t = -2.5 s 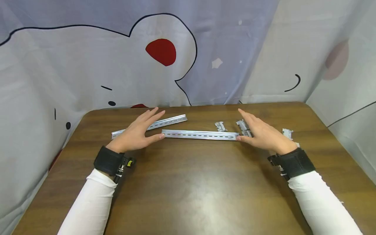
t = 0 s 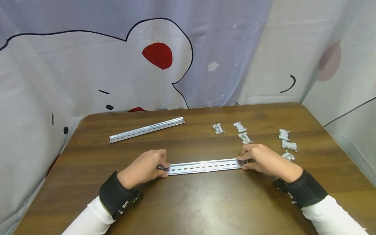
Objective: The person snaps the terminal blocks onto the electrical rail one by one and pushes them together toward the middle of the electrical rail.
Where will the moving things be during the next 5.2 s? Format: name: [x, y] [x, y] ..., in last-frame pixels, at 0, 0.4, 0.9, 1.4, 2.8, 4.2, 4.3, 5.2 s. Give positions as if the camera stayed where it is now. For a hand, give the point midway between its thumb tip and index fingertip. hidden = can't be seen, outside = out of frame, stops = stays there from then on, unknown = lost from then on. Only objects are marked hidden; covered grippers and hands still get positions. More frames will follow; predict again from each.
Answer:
slotted silver metal rail: [204, 166] [206, 175] [208, 176] stops
gray terminal block: [288, 157] [288, 157] [288, 157] hidden [281, 155] [280, 159] [280, 159] [271, 169]
left hand: [168, 170] [170, 178] [170, 178] [169, 179] [172, 176] stops
right hand: [236, 163] [241, 172] [243, 172] [257, 162] [274, 154] [274, 155] [275, 156] [263, 165]

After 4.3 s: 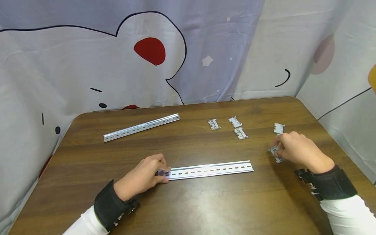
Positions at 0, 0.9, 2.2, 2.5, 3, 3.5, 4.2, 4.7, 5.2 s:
gray terminal block: [276, 153] [266, 164] [251, 163] [250, 164] [250, 163] [249, 163] [242, 164] [237, 165] [231, 166]
right hand: [270, 151] [259, 160] [246, 157] [245, 157] [245, 157] [247, 159] [240, 160] [235, 160] [230, 161]

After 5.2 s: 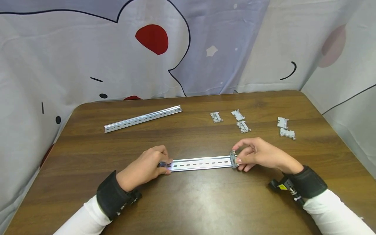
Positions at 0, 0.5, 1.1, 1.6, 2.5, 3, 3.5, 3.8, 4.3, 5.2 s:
gray terminal block: [234, 160] [228, 160] [219, 161] [212, 161] [200, 162] stops
right hand: [232, 155] [227, 156] [218, 157] [210, 157] [198, 158] [196, 158] [205, 151] [216, 146] [247, 137] [283, 134]

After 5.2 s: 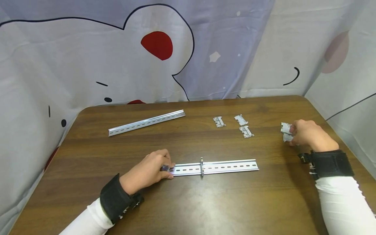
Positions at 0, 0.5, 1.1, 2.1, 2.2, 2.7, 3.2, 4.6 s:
gray terminal block: [288, 138] [287, 139] [287, 141] [284, 151] [282, 152] [270, 164] [262, 164] [257, 164]
right hand: [286, 139] [286, 139] [283, 140] [278, 148] [277, 149] [264, 161] [255, 161] [255, 155]

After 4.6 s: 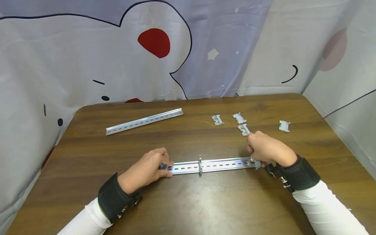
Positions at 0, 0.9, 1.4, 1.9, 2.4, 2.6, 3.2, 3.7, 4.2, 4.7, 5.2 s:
gray terminal block: [256, 163] [256, 160] [255, 161] [253, 160] [252, 160] [251, 161] [246, 161] [243, 162] [240, 162] [239, 162] [236, 162]
right hand: [253, 153] [253, 156] [253, 156] [251, 157] [250, 157] [249, 157] [244, 157] [240, 158] [238, 158] [235, 158] [233, 158]

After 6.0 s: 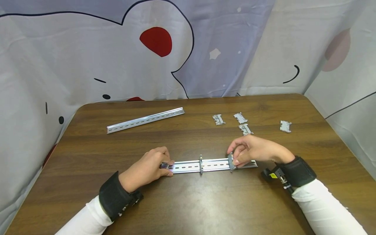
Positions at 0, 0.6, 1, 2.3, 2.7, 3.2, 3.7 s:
gray terminal block: [231, 162] [229, 163] [227, 163] [223, 163] [221, 163] [216, 163] [213, 163]
right hand: [229, 158] [226, 158] [224, 159] [221, 159] [219, 159] [214, 159] [211, 159]

